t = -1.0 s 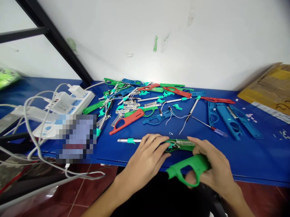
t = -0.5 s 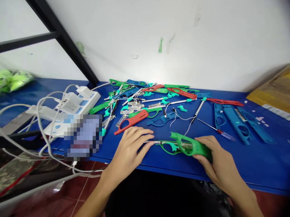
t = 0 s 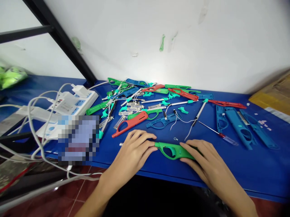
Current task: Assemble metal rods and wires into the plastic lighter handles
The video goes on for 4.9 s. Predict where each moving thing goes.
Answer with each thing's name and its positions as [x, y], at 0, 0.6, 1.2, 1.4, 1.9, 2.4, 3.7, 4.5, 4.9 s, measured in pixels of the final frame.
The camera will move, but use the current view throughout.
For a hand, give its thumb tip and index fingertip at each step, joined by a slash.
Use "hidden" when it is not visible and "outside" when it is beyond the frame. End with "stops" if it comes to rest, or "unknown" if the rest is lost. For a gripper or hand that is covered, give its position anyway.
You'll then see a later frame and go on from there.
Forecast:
green lighter handle cover: [179, 151] [180, 151] [181, 151] [182, 152] [182, 152] [181, 151] [181, 150] [184, 158] [191, 152]
green lighter body with metal rod: [172, 151] [173, 152] [174, 152] [175, 152] [174, 153] [173, 152] [173, 152] [176, 157] [181, 147]
left hand: [157, 148]/[157, 148] [160, 149]/[161, 144] [162, 149]/[163, 144] [162, 149]/[164, 145] [161, 148]/[164, 144] [160, 149]/[164, 146] [166, 156]/[168, 142] [156, 153]/[168, 150] [164, 192]/[168, 180]
right hand: [184, 159]/[179, 144] [184, 159]/[178, 142] [184, 159]/[180, 145] [184, 159]/[180, 147] [185, 160]/[183, 143] [186, 157]/[180, 145] [183, 158]/[179, 152] [196, 164]/[189, 153] [207, 166]/[205, 179]

